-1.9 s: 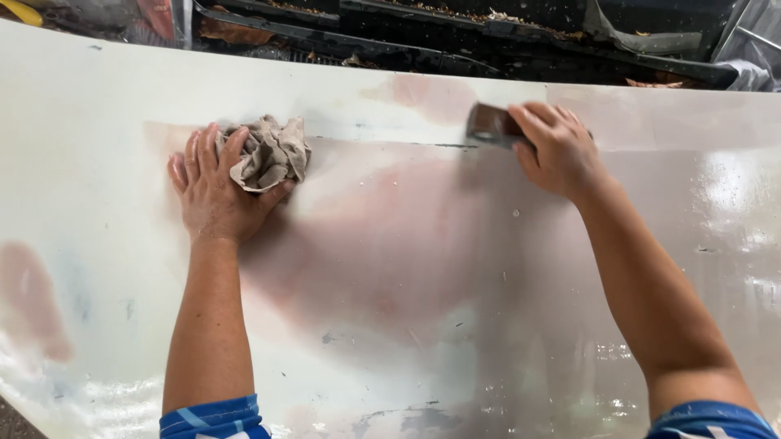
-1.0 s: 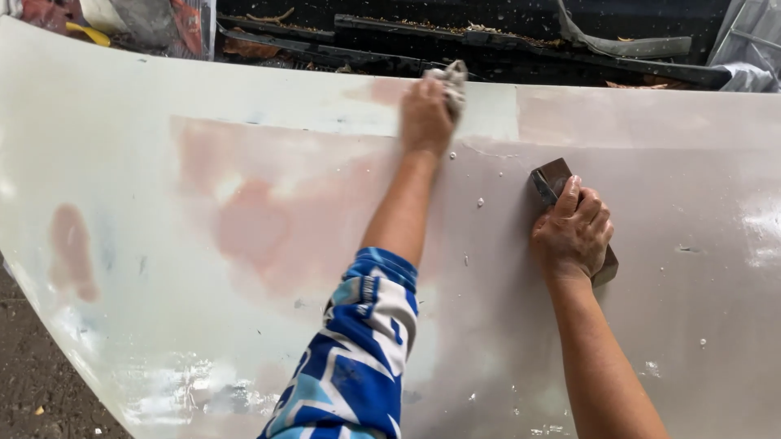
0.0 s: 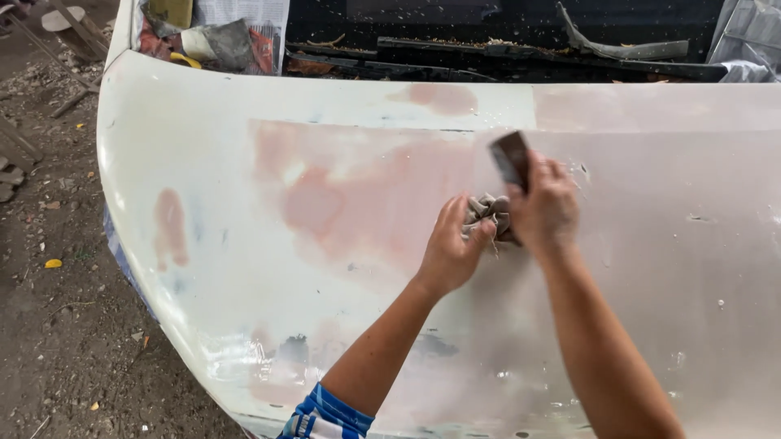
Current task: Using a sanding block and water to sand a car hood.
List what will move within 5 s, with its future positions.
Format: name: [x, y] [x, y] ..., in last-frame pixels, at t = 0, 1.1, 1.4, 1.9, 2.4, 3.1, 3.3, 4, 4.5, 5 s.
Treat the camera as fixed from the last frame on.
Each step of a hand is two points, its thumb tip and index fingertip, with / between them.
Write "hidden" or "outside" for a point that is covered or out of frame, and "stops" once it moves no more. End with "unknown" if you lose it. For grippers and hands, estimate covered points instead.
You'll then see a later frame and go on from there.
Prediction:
brown sanding block with sandpaper: [527, 185] [410, 187] [382, 117] [319, 113] [337, 102] [331, 93] [354, 71] [353, 73] [347, 67] [344, 97]
crumpled gray rag: [491, 219] [483, 117] [512, 131] [519, 140] [523, 134] [525, 130] [522, 128] [522, 126] [523, 124] [523, 133]
left hand: [492, 231]/[467, 192] [438, 182]/[419, 158] [397, 122]/[415, 99] [373, 131]/[347, 105] [392, 123]/[369, 95] [387, 115]/[364, 81] [404, 93]/[377, 61] [399, 101]/[375, 68] [399, 91]/[371, 60] [404, 117]/[383, 80]
right hand: [511, 187]/[534, 153] [461, 119]/[483, 108] [501, 128]/[509, 117] [513, 144]/[523, 129] [523, 146]/[530, 132] [518, 138]/[530, 125] stops

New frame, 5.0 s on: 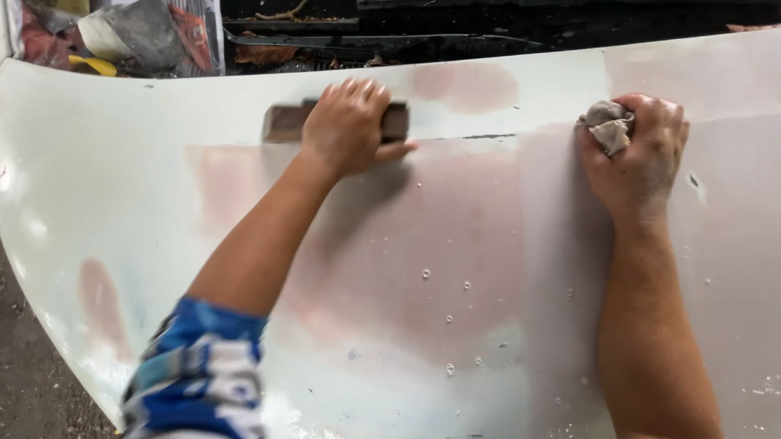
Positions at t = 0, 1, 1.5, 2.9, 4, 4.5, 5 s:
brown sanding block with sandpaper: [336, 123] [430, 87] [452, 64] [435, 128] [447, 65] [463, 69] [444, 125]
crumpled gray rag: [609, 127] [615, 121] [610, 119] [608, 121] [615, 112] [625, 111] [627, 121]
left hand: [423, 134]/[386, 84] [520, 111]/[482, 62] [544, 93]/[504, 45] [542, 136]/[502, 82] [537, 87]/[495, 39] [556, 99]/[519, 44] [546, 130]/[510, 75]
right hand: [596, 132]/[618, 115] [594, 123]/[625, 104] [588, 126]/[622, 100] [589, 116]/[620, 92] [593, 114]/[624, 91] [596, 114]/[632, 94] [601, 117]/[640, 96]

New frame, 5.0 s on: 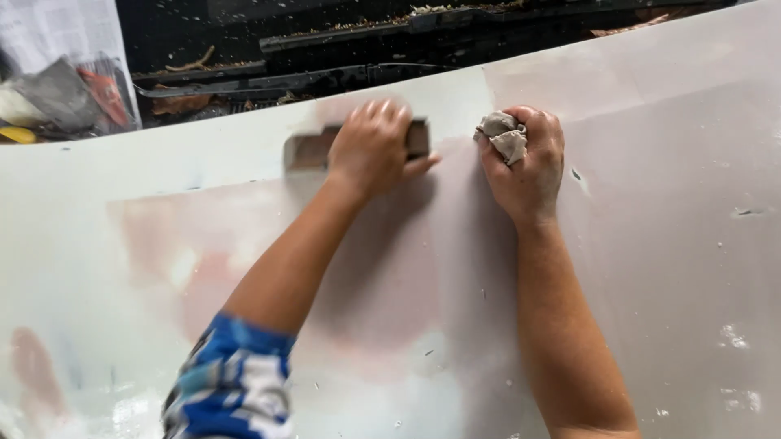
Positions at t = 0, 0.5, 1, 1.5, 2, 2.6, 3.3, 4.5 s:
brown sanding block with sandpaper: [356, 145] [344, 150] [354, 135] [352, 103] [349, 93] [271, 301] stops
crumpled gray rag: [503, 135] [514, 132] [506, 141] [499, 146] [499, 143] [480, 147] [165, 216] [410, 182]
left hand: [441, 146]/[402, 97] [431, 158]/[391, 119] [436, 140]/[394, 101] [432, 116]/[389, 80] [429, 108]/[384, 70] [182, 311]/[143, 294] [184, 316]/[161, 291] [192, 314]/[165, 291]
right hand: [482, 132]/[508, 112] [487, 132]/[511, 114] [488, 136]/[513, 116] [487, 137]/[512, 118] [491, 134]/[515, 114] [508, 123]/[525, 99] [266, 182]/[246, 176] [396, 190]/[369, 145]

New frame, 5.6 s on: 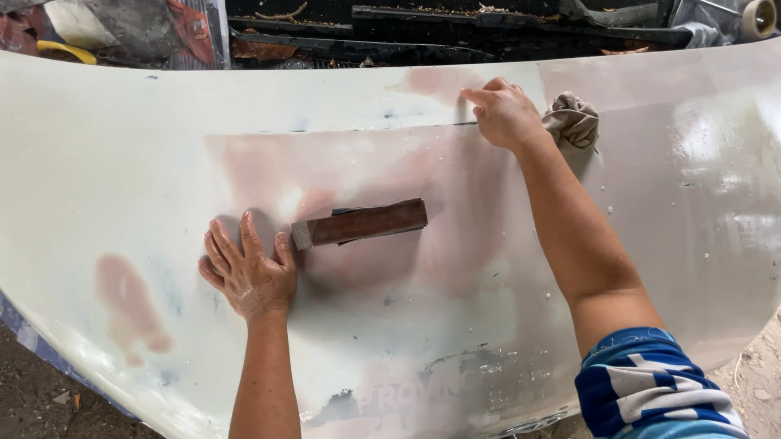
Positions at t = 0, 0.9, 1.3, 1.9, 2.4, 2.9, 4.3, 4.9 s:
right hand: [480, 108]/[464, 95] [468, 96]/[470, 98] [466, 93]/[468, 94] [470, 94]/[466, 95] [463, 103]/[470, 94] [464, 105]/[471, 96] [464, 102]/[473, 99] [480, 93]/[482, 93]

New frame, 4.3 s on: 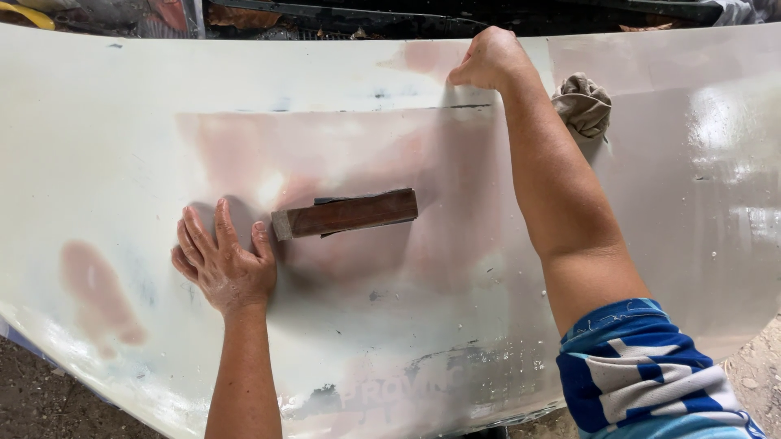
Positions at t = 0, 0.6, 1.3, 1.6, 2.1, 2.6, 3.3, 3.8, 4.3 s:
brown sanding block with sandpaper: [345, 213] [345, 213] [345, 213] [345, 213] [399, 173] [490, 135] [495, 109] [487, 96] [499, 97]
left hand: [257, 224]/[222, 201] [256, 224]/[220, 202] [257, 222]/[221, 200] [255, 222]/[218, 198] [256, 222]/[220, 199] [254, 219]/[216, 195] [253, 222]/[213, 196] [262, 199]/[208, 174] [260, 197]/[206, 173]
right hand: [460, 81]/[470, 77] [479, 71]/[481, 71] [424, 164]/[420, 167] [356, 245]/[379, 185] [374, 157]/[387, 119] [476, 119]/[477, 75] [472, 101]/[467, 63] [469, 94]/[462, 57] [475, 98]/[465, 62]

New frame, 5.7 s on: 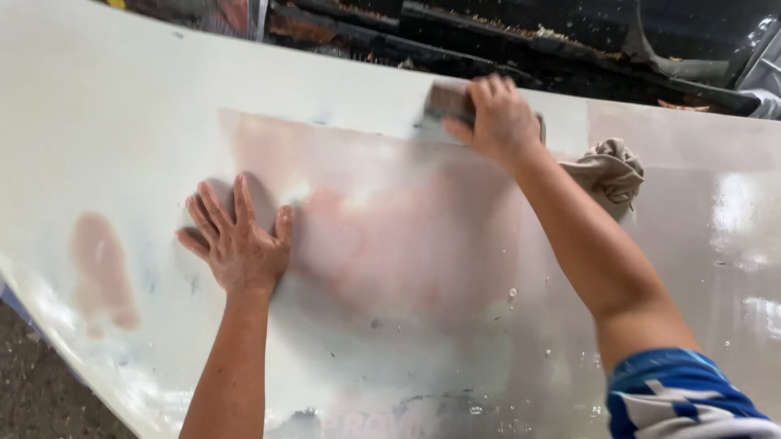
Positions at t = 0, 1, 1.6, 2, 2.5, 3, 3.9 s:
brown sanding block with sandpaper: [484, 116] [467, 90] [488, 142] [506, 133] [523, 103] [511, 97] [487, 145]
right hand: [447, 127]/[477, 100] [425, 104]/[458, 75] [445, 150]/[470, 116] [467, 140]/[498, 109] [476, 119]/[511, 89] [472, 126]/[505, 96] [451, 149]/[480, 114]

